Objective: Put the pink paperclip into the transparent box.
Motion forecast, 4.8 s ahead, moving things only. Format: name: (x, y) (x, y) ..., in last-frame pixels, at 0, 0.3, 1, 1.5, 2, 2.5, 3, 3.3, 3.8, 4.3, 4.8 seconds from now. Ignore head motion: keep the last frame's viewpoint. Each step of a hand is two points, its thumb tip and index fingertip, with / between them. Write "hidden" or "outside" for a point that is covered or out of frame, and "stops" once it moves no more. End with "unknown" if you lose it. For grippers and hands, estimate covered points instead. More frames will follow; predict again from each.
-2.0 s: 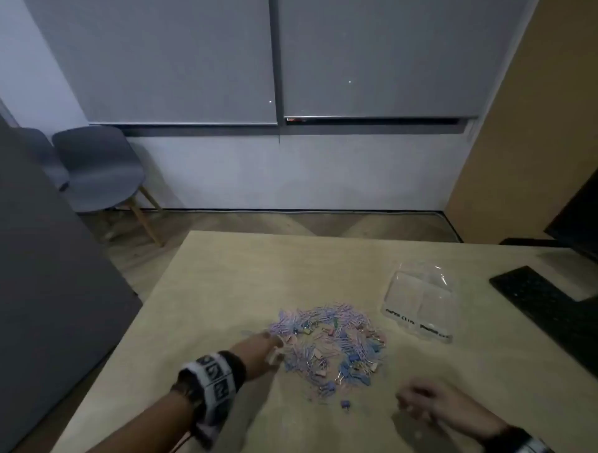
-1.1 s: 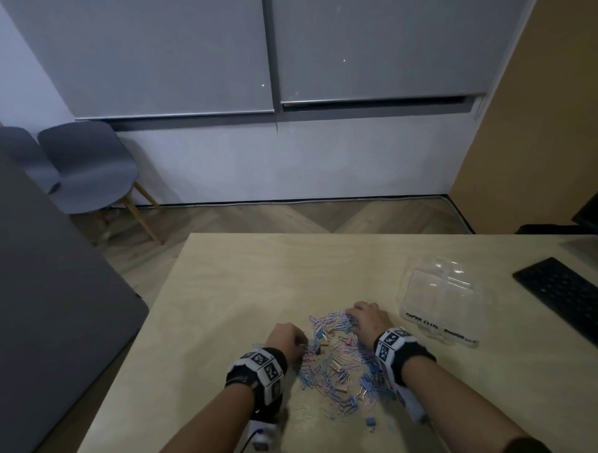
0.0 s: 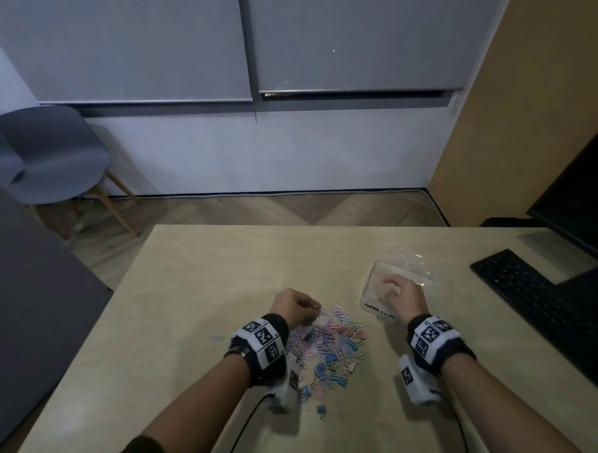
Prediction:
transparent plastic box: (398, 290) (397, 290) (376, 282) stops
left hand: (316, 311)/(316, 308) (336, 299)/(337, 295) (346, 284)/(357, 274) (329, 332)/(339, 310) (320, 330)/(322, 326) (301, 335)/(302, 330) (326, 319)/(328, 317) (356, 288)/(357, 284) (266, 317)/(267, 301) (271, 352)/(279, 338) (286, 347)/(283, 341)
right hand: (390, 289)/(384, 279) (388, 305)/(387, 295) (374, 290)/(373, 277) (364, 334)/(355, 332) (353, 340)/(340, 312) (323, 342)/(320, 330) (353, 340)/(353, 345) (368, 329)/(369, 332) (369, 273)/(367, 272) (330, 331)/(325, 313) (328, 346)/(327, 346)

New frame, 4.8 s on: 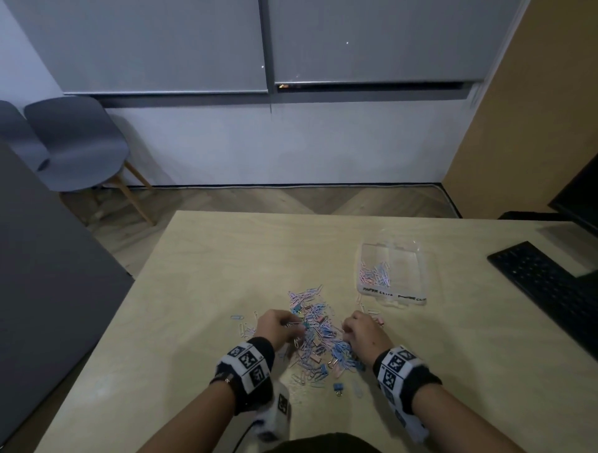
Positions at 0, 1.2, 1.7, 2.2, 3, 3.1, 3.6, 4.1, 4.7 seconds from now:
bunch of mostly pink paperclips: hidden hidden hidden (306, 298) (312, 298) (312, 299) (316, 299) (307, 304) (313, 316)
left hand: (305, 327)/(302, 322) (341, 268)/(344, 268) (255, 330)/(254, 319) (297, 340)/(306, 324) (328, 320)/(324, 315) (323, 318)/(323, 316) (314, 285)/(326, 291) (313, 293)/(326, 287) (283, 282)/(330, 303)
right hand: (345, 329)/(343, 328) (403, 316)/(403, 312) (394, 261)/(389, 259) (402, 321)/(393, 304) (359, 324)/(362, 301) (355, 324)/(359, 309) (359, 330)/(352, 321) (360, 330)/(355, 321) (334, 316)/(334, 319)

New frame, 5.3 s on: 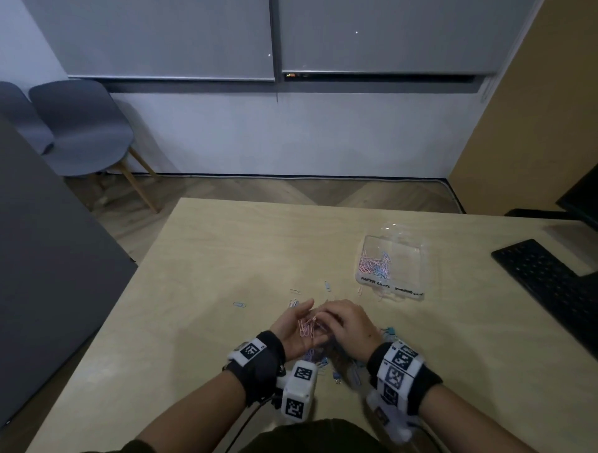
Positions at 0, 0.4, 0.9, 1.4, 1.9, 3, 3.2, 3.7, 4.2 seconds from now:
bunch of mostly pink paperclips: (307, 327) (316, 280) (377, 262) (377, 262) (377, 262) hidden hidden hidden hidden
left hand: (315, 301)/(331, 313) (307, 262)/(332, 274) (347, 219)/(359, 252) (252, 301)/(246, 287) (268, 302)/(266, 284) (315, 317)/(319, 314) (316, 314)/(319, 312) (321, 293)/(335, 289) (322, 284)/(345, 294)
right hand: (317, 310)/(313, 316) (348, 327)/(346, 332) (378, 325)/(373, 328) (385, 310)/(374, 285) (344, 300)/(337, 290) (325, 338)/(328, 309) (325, 333)/(326, 324) (351, 327)/(352, 325) (359, 325)/(352, 325)

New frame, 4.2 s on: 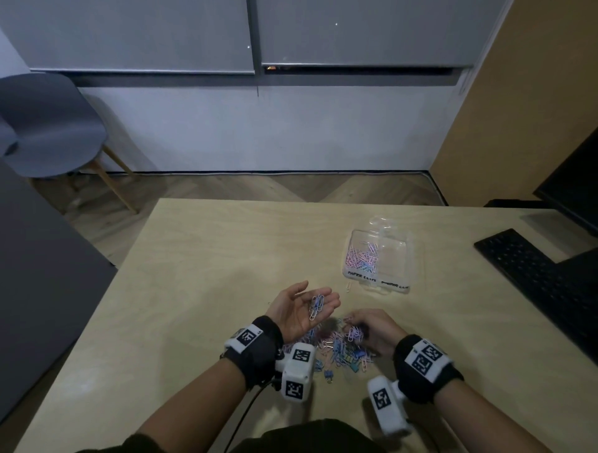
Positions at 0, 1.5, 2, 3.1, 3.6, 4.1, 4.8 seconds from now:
bunch of pink and blue paperclips: (317, 305) (320, 317) (322, 314) (323, 312) (316, 321) (308, 330) (304, 307)
left hand: (311, 284)/(334, 293) (305, 271)/(353, 300) (294, 273)/(347, 298) (292, 272)/(346, 296) (288, 275)/(342, 296) (291, 278)/(345, 306) (302, 293)/(319, 297)
right hand: (348, 323)/(342, 323) (326, 325)/(319, 305) (326, 318)/(325, 303) (337, 307)/(324, 295) (314, 315)/(314, 308) (309, 318)/(318, 307) (356, 318)/(354, 313)

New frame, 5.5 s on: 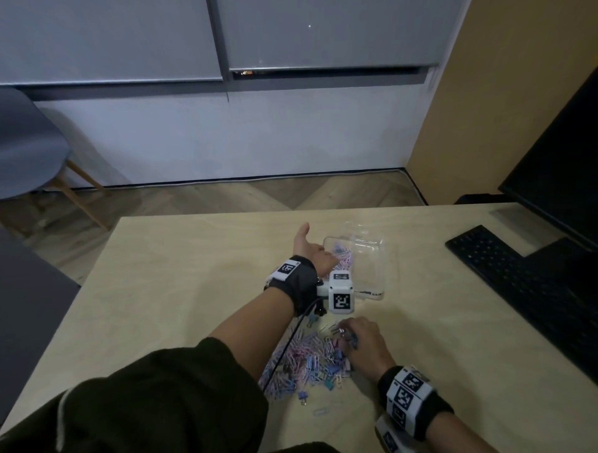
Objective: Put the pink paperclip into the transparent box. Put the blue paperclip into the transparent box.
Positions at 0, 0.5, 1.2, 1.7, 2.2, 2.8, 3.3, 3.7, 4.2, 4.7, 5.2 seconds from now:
bunch of pastel paperclips: hidden hidden hidden hidden hidden hidden hidden hidden (287, 325) (285, 329) (277, 336)
turquoise binder clip: hidden (312, 320) (312, 320) (311, 322) (328, 314) stops
light blue binder clip: hidden hidden hidden hidden hidden hidden hidden hidden (298, 339) (299, 338) (283, 344)
left hand: (309, 223)/(324, 253) (268, 333)/(269, 319) (301, 320)/(306, 282) (287, 340)/(292, 340) (303, 335)/(313, 288) (246, 324)/(254, 307) (264, 371)/(268, 345) (274, 333)/(277, 333) (273, 307)/(307, 326) (281, 316)/(307, 327) (283, 319)/(304, 330)
right hand: (342, 335)/(338, 322) (325, 341)/(322, 315) (329, 317)/(318, 310) (311, 324)/(305, 316) (345, 319)/(335, 315) (288, 373)/(281, 326) (295, 358)/(294, 355) (304, 343)/(307, 339) (280, 317)/(274, 321) (283, 312)/(266, 323) (278, 344)/(277, 325)

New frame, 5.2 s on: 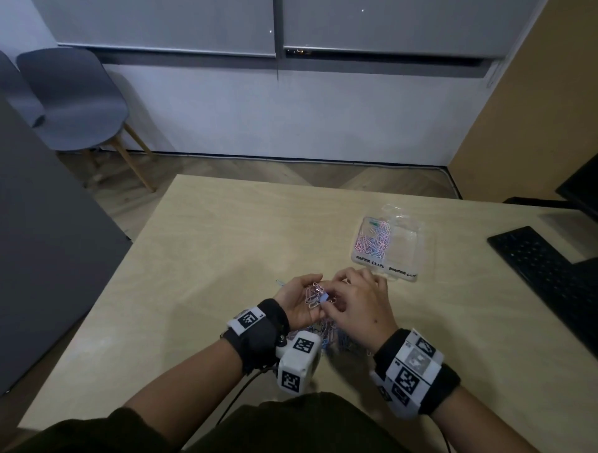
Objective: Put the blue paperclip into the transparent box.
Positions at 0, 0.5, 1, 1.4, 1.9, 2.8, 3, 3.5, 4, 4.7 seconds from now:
bunch of pastel paperclips: (313, 296) (312, 303) (320, 276) (378, 238) (373, 240) stops
light blue binder clip: (323, 298) (331, 294) (351, 294) (365, 293) (379, 293) stops
left hand: (325, 277)/(345, 288) (320, 287)/(334, 295) (329, 267)/(338, 269) (366, 204)/(379, 238) (314, 289)/(312, 273) (311, 311)/(310, 305) (308, 314)/(310, 308) (319, 300)/(316, 301) (313, 298)/(319, 281) (307, 306)/(308, 308)
right hand: (320, 296)/(319, 281) (329, 296)/(325, 293) (382, 291)/(384, 291) (387, 305)/(380, 300) (353, 323)/(348, 298) (320, 317)/(318, 309) (326, 319)/(323, 312) (338, 318)/(332, 317) (351, 329)/(340, 329) (347, 323)/(340, 324)

